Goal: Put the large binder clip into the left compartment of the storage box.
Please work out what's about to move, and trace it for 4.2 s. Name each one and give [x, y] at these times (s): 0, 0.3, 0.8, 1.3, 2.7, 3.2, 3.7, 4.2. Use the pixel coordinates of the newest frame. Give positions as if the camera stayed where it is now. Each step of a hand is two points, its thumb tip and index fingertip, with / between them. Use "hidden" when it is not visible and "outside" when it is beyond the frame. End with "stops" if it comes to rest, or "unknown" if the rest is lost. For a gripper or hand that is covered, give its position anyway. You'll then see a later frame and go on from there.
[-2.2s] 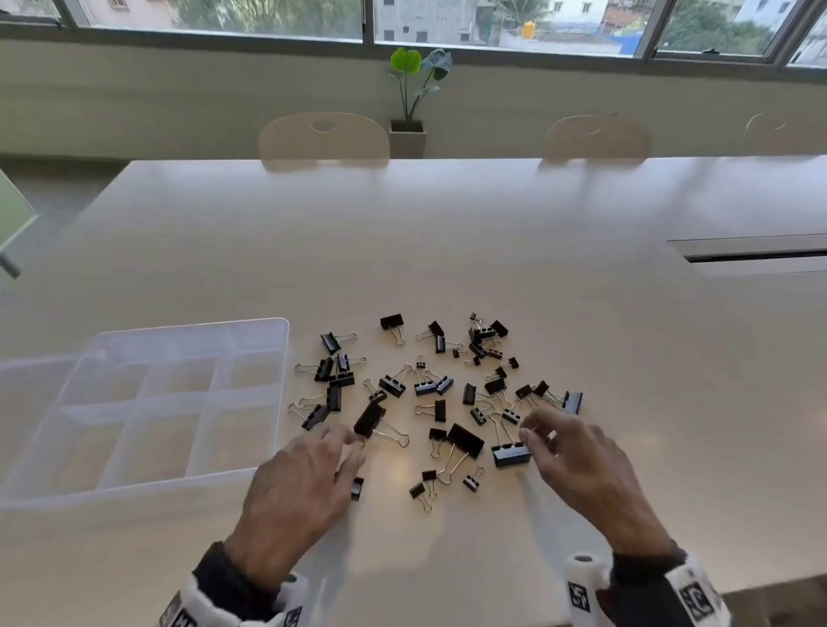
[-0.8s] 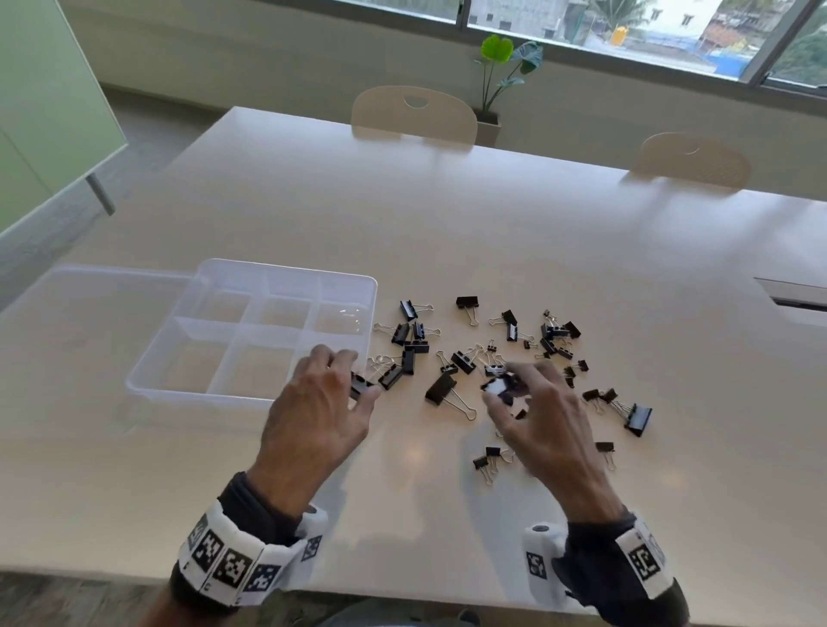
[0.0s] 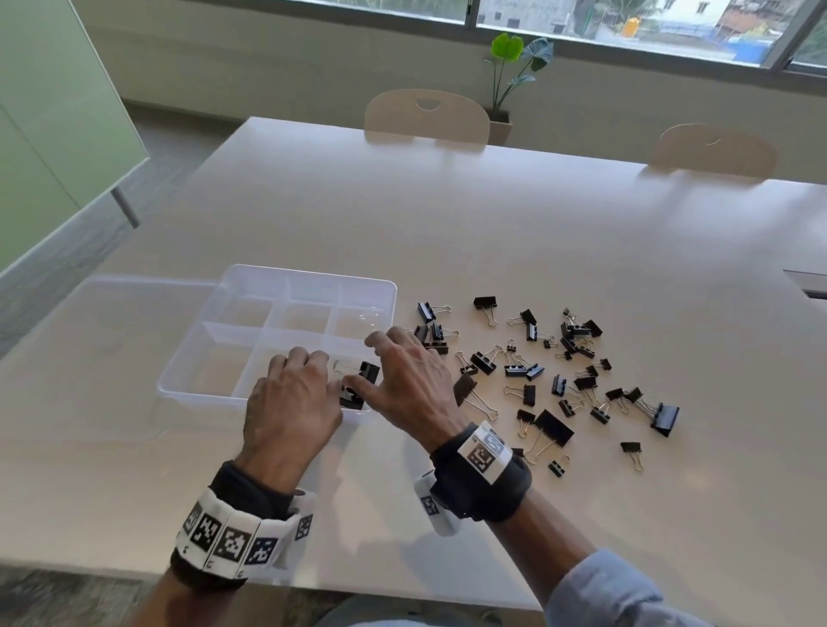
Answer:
large black binder clip: [463, 388] [463, 388] [471, 391] [463, 400] [457, 415] [448, 413] [438, 417] [396, 372]
large black binder clip: [664, 418] [664, 418] [664, 418] [665, 428] [660, 400] [552, 413] [554, 426] [549, 424]
left hand: [338, 379]/[325, 359] [421, 379]/[419, 359] [474, 398]/[481, 362] [464, 414]/[467, 392] [472, 425]/[455, 402] [466, 421]/[446, 395] [457, 429]/[437, 401] [416, 390]/[393, 359]
right hand: [347, 377]/[370, 349] [460, 372]/[467, 360] [664, 429]/[660, 397] [646, 436]/[674, 429] [662, 428]/[657, 378] [547, 434]/[560, 401] [546, 442]/[554, 420] [538, 438]/[548, 422]

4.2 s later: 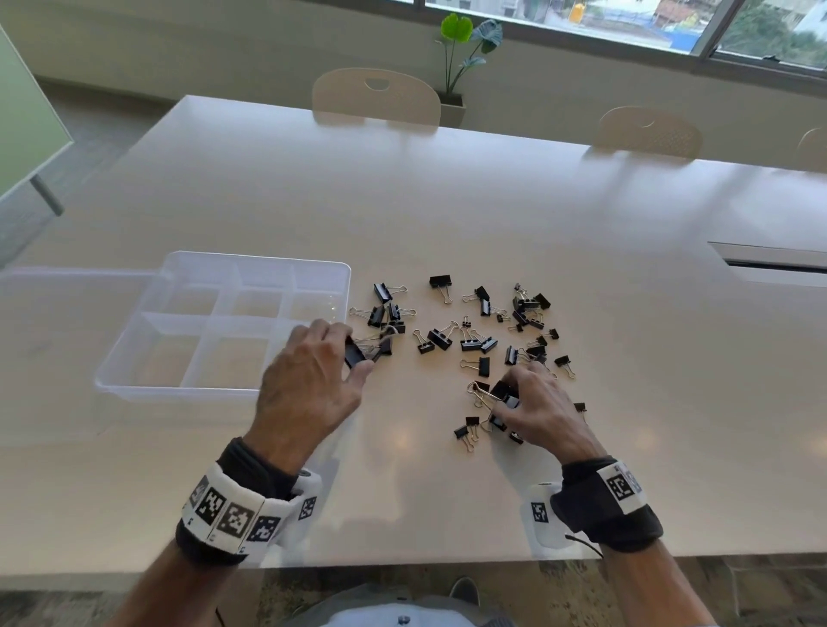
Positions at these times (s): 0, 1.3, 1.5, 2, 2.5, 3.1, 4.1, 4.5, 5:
large black binder clip: [353, 352] [298, 359] [298, 359] [298, 359] hidden hidden hidden hidden hidden
large black binder clip: [504, 393] [584, 411] [591, 402] [535, 366] [351, 329] [318, 355] [325, 349] hidden hidden
large black binder clip: [512, 397] [512, 397] [522, 404] [453, 351] [299, 354] [297, 358] [308, 366] hidden hidden
left hand: [372, 366]/[349, 338] [509, 409]/[517, 385] [498, 404]/[504, 391] [450, 363]/[441, 345] [289, 363]/[281, 354] [294, 370]/[285, 356] [301, 356]/[286, 372] [359, 338]/[356, 330] [371, 374]/[382, 354]
right hand: [494, 406]/[503, 390] [571, 391]/[585, 396] [580, 385]/[592, 391] [533, 346]/[537, 349] [339, 312]/[354, 310] [309, 338]/[328, 333] [333, 346]/[332, 349] [438, 323]/[418, 318] [465, 354]/[432, 329]

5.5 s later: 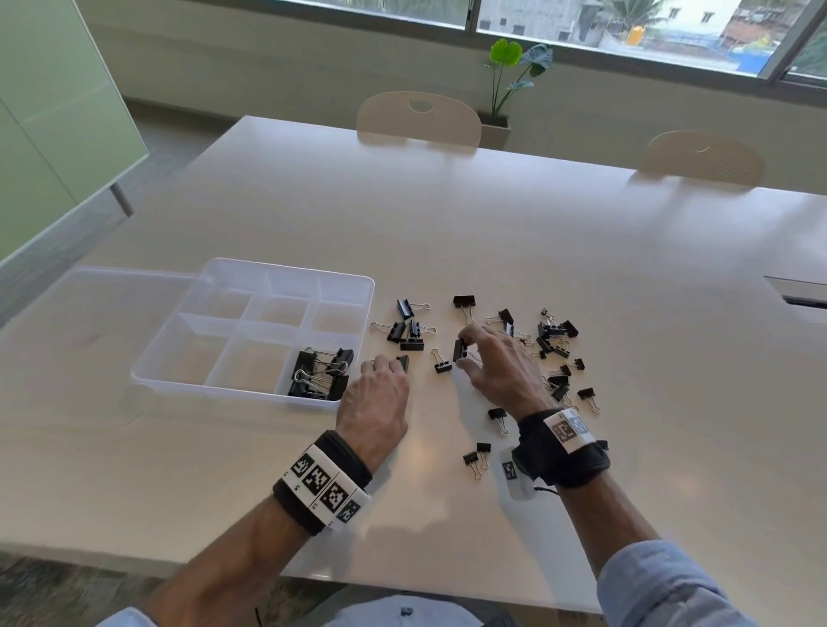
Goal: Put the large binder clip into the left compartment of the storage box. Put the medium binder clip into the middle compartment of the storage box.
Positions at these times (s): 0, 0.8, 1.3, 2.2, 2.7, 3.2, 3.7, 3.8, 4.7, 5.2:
medium black binder clip: hidden [283, 337] [276, 355] [265, 383] [265, 383] [265, 383] hidden hidden hidden hidden
medium black binder clip: [460, 350] [325, 321] [251, 334] [254, 365] [254, 365] [254, 365] hidden hidden hidden hidden
medium black binder clip: [402, 363] [402, 363] [402, 363] [398, 362] [404, 372] [412, 383] [311, 355] [285, 347] hidden hidden
medium black binder clip: [412, 345] [412, 345] [412, 345] [412, 345] [433, 357] [440, 341] [364, 314] [328, 323] hidden hidden
left hand: [402, 399]/[394, 368] [296, 352]/[272, 334] [253, 369]/[242, 357] [409, 406]/[412, 363] [391, 399]/[401, 366] [407, 382]/[403, 364] [325, 350]/[310, 331] [278, 350]/[262, 333] [320, 328]/[312, 311] [404, 358]/[409, 332]
right hand: [457, 364]/[463, 340] [317, 340]/[320, 319] [250, 349]/[252, 324] [435, 352]/[404, 343] [423, 365]/[429, 359] [423, 347]/[432, 345] [346, 323]/[355, 313] [304, 337]/[313, 321] [330, 329]/[332, 323] [458, 309]/[459, 297]

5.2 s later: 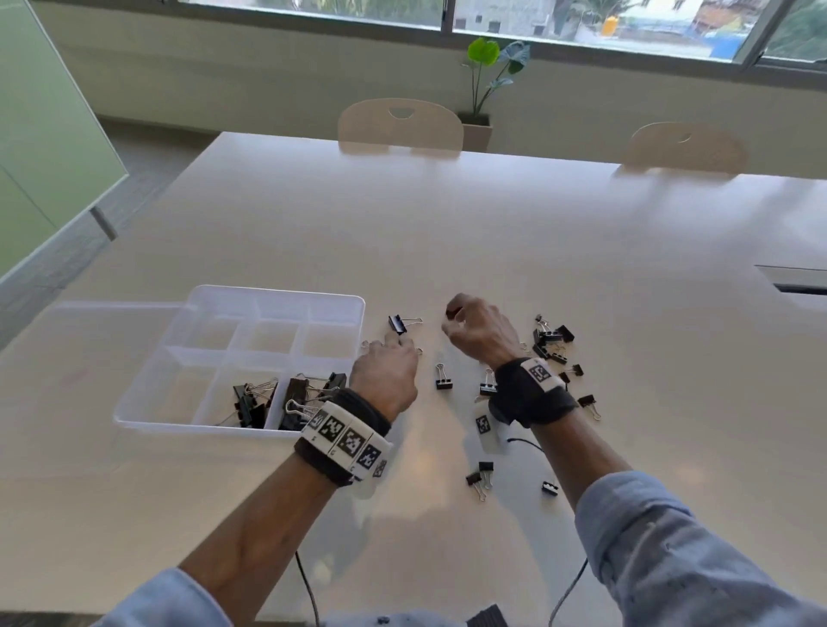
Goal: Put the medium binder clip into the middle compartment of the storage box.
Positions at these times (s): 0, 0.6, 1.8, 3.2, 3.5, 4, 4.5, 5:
medium black binder clip: [452, 312] [437, 310] [353, 313] hidden hidden hidden hidden hidden
left hand: [398, 379]/[401, 351] [388, 369]/[393, 352] [305, 348]/[290, 339] [230, 389]/[241, 370] [222, 399]/[233, 380] [354, 364]/[349, 360] [469, 390]/[471, 372] [488, 407]/[487, 388]
right hand: [450, 323]/[451, 310] [439, 318]/[438, 317] [339, 332]/[331, 306] [303, 353]/[272, 340] [307, 377]/[267, 393] [396, 370]/[363, 366] [510, 388]/[498, 384] [512, 413]/[509, 404]

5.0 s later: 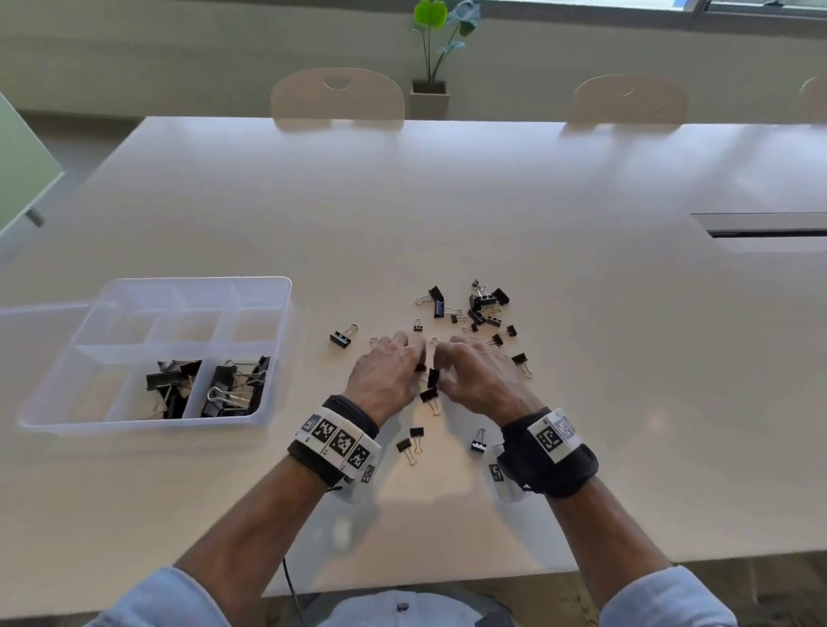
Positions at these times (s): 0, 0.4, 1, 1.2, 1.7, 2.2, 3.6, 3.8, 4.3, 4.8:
small black binder clip: [340, 339] [340, 339] [340, 339] [340, 339] [340, 339] [340, 339] hidden hidden [210, 350] [69, 395]
small black binder clip: [418, 360] [416, 361] [349, 338] [265, 329] [95, 376] hidden [97, 416] stops
small black binder clip: [433, 378] [435, 378] [364, 338] [276, 328] [106, 361] hidden hidden hidden hidden hidden
small black binder clip: [443, 353] [443, 353] [443, 353] [443, 353] [443, 353] [443, 353] [432, 353] [430, 347] [274, 331] [132, 366]
left hand: [418, 374]/[417, 357] [410, 366]/[416, 350] [334, 343]/[336, 326] [244, 339]/[244, 318] [59, 396]/[56, 367] [124, 364]/[114, 344] [332, 360]/[333, 320] [334, 350]/[334, 318] [201, 349]/[194, 321] [52, 403]/[47, 389]
right hand: [441, 378]/[438, 370] [437, 388]/[429, 364] [355, 347]/[356, 335] [266, 341]/[272, 327] [99, 369]/[112, 355] [133, 355]/[140, 349] [414, 355]/[420, 344] [415, 349]/[418, 337] [252, 345]/[255, 329] [84, 383]/[102, 360]

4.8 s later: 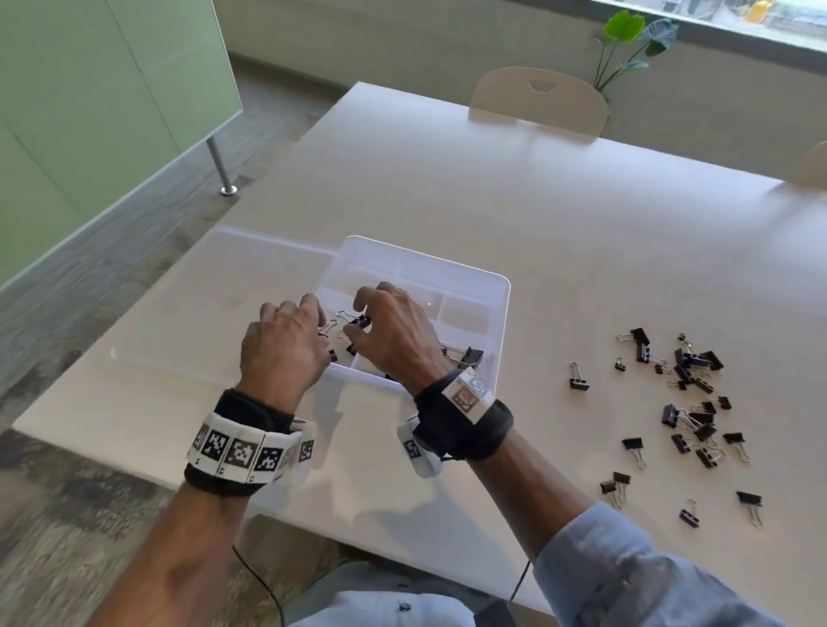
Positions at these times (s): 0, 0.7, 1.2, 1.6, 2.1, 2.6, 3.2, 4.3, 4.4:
small black binder clip: [640, 336] [640, 336] [640, 336] [638, 340] [612, 326] [573, 306] [338, 323] hidden hidden
small black binder clip: [642, 353] [642, 353] [642, 353] [639, 360] [642, 363] [587, 318] [361, 311] hidden hidden
left hand: [321, 339]/[317, 324] [484, 326]/[475, 308] [627, 336]/[639, 322] [628, 343]/[639, 336] [621, 333]/[624, 329] [577, 314]/[587, 289] [335, 329]/[338, 295] [611, 384]/[617, 357] [647, 402]/[658, 378]
right hand: [347, 329]/[359, 312] [517, 337]/[517, 338] [669, 368]/[655, 346] [656, 372]/[649, 356] [645, 368]/[649, 358] [580, 324]/[579, 314] [361, 322]/[357, 294] [655, 375]/[642, 367] [709, 389]/[690, 375]

